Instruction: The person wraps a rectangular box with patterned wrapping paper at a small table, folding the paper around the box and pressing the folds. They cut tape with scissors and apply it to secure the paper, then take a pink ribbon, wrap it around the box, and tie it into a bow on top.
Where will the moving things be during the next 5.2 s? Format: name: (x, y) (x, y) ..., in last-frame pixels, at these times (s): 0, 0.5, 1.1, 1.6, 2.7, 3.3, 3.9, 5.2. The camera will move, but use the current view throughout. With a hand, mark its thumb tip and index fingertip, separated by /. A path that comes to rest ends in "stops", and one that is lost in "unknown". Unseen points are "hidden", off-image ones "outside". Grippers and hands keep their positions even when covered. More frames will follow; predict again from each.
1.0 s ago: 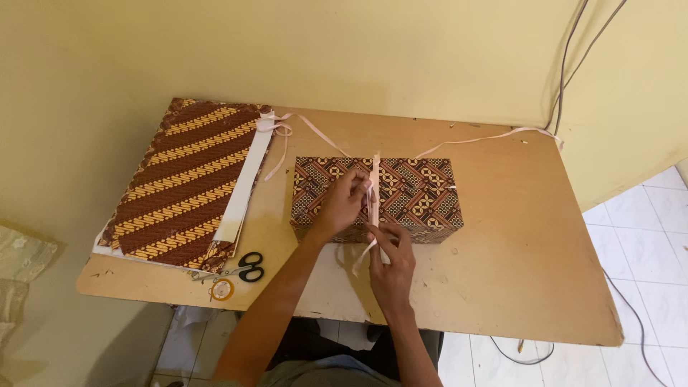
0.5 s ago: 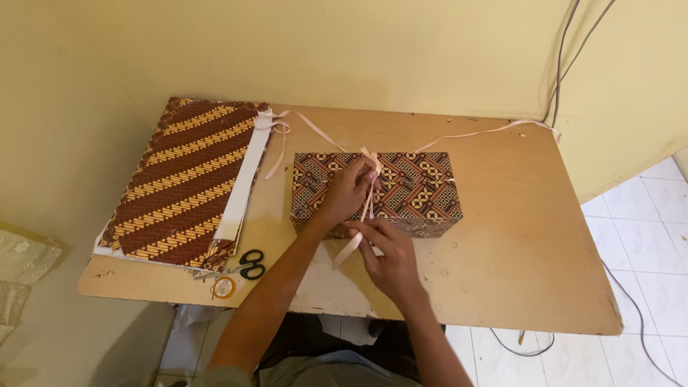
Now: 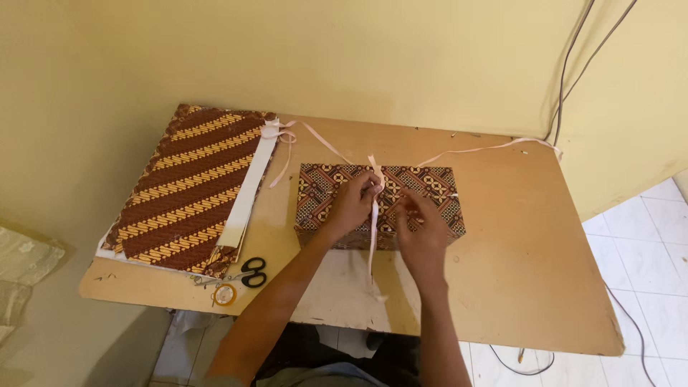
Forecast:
box wrapped in patterned batik paper: (381, 203) (372, 203) (372, 206) (371, 206) (367, 216) (370, 216) (370, 214) (371, 221)
pink ribbon: (375, 210) (382, 213) (374, 194) (375, 199) (371, 183) (367, 180) (364, 181) (375, 198)
left hand: (379, 190)/(377, 189) (380, 197)/(380, 198) (365, 171)/(362, 171) (362, 173)/(359, 170) (357, 165)/(356, 168) (346, 162)/(351, 166) (343, 165)/(342, 171) (367, 197)/(367, 194)
right hand: (392, 211)/(397, 188) (396, 198)/(393, 191) (385, 206)/(382, 199) (395, 194)/(389, 196) (377, 190)/(380, 187) (373, 189)/(378, 181) (376, 191)/(377, 185) (380, 200)/(378, 194)

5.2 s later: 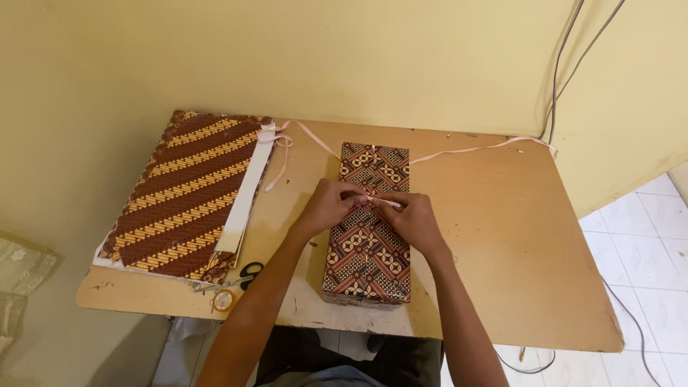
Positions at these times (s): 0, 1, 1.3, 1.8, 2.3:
right hand: (377, 202)/(375, 196) (376, 203)/(378, 195) (374, 202)/(370, 194) (385, 200)/(380, 188) (397, 198)/(396, 192)

